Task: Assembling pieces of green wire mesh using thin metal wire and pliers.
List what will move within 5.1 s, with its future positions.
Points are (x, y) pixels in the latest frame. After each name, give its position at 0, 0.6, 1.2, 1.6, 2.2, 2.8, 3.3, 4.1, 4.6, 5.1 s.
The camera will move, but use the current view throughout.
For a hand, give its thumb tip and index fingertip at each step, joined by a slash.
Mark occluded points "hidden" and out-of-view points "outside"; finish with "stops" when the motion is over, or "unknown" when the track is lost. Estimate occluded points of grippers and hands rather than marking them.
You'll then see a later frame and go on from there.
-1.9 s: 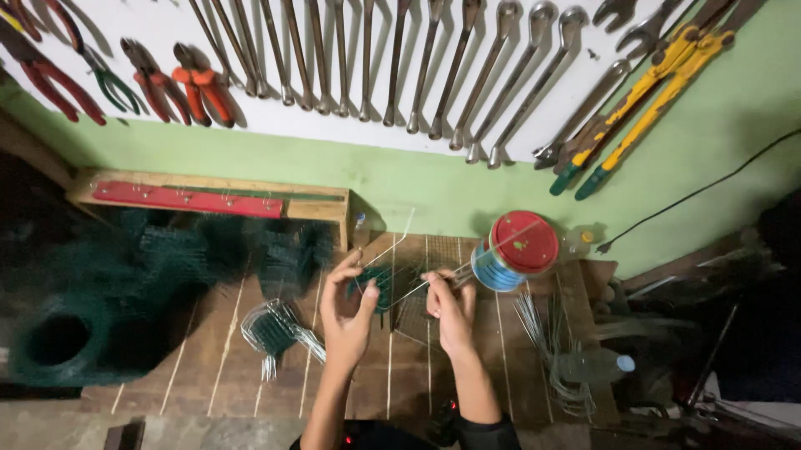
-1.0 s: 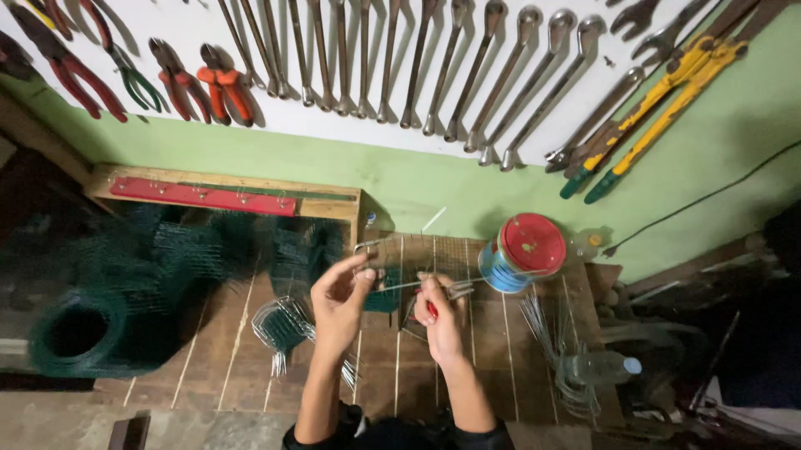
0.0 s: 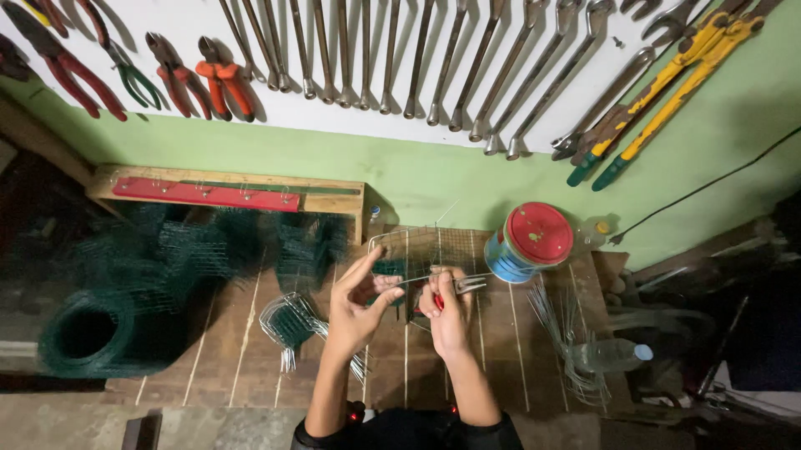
red-handled pliers: (438, 294) (435, 296) (434, 298) (429, 300) (428, 302) (429, 306) (429, 306) (437, 307) (432, 310) (429, 311)
left hand: (397, 290)/(382, 247) (396, 284)/(378, 246) (398, 294)/(384, 249) (395, 298)/(377, 250) (397, 300)/(380, 258) (394, 300)/(388, 262) (397, 290)/(390, 261) (400, 304)/(398, 263) (418, 301)/(413, 273) (413, 294)/(408, 276)
right hand: (446, 276)/(436, 275) (444, 279)/(435, 279) (442, 277)/(431, 277) (436, 280)/(425, 279) (434, 283)/(424, 282) (432, 289)/(423, 286) (433, 289)/(424, 287) (444, 289)/(433, 287) (442, 291)/(430, 289) (437, 294)/(424, 287)

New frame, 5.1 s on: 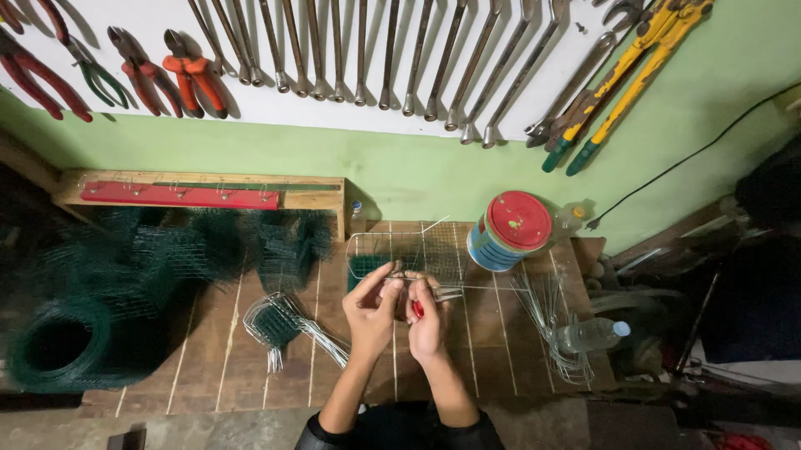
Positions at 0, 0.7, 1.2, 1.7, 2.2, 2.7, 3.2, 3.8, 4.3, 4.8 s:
bent thin metal wire: (400, 278) (397, 278) (394, 281) (390, 281) (387, 285) (390, 287) (389, 287) (398, 294) (401, 272) (365, 267)
red-handled pliers: (416, 300) (415, 299) (408, 303) (408, 302) (402, 307) (407, 309) (408, 310) (433, 300) (433, 290) (405, 290)
left hand: (398, 283)/(393, 266) (399, 284)/(395, 264) (391, 285)/(387, 272) (392, 290)/(386, 267) (387, 290)/(380, 274) (391, 293)/(383, 274) (390, 290)/(382, 273) (369, 274)/(367, 253) (352, 269)/(353, 256) (319, 275)/(315, 252)
right hand: (422, 282)/(409, 277) (423, 280)/(412, 276) (416, 283)/(405, 280) (416, 283)/(407, 281) (412, 289)/(404, 285) (412, 291)/(403, 284) (414, 289)/(402, 284) (438, 279)/(428, 279) (424, 279)/(416, 272) (396, 276)/(389, 260)

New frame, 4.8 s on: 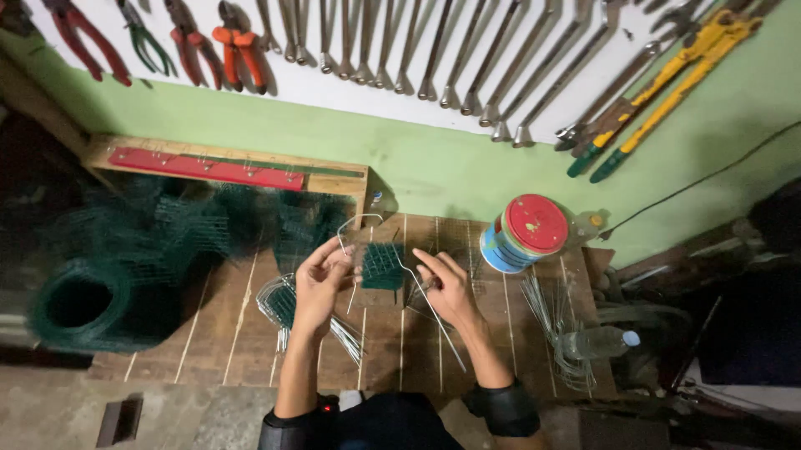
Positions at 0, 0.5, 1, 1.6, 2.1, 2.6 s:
bent thin metal wire: (390, 256) (321, 288) (304, 300) hidden hidden hidden
red-handled pliers: (432, 283) (357, 299) (328, 305) (345, 302) (345, 302) (327, 320)
left hand: (345, 260)/(341, 237) (290, 294)/(284, 280) (280, 315)/(257, 310) (291, 330)/(251, 317) (294, 326)/(259, 314) (296, 330)/(259, 318)
right hand: (419, 268)/(415, 252) (348, 309)/(345, 306) (319, 315)/(327, 315) (310, 332)/(322, 300) (319, 323)/(319, 307) (326, 329)/(320, 305)

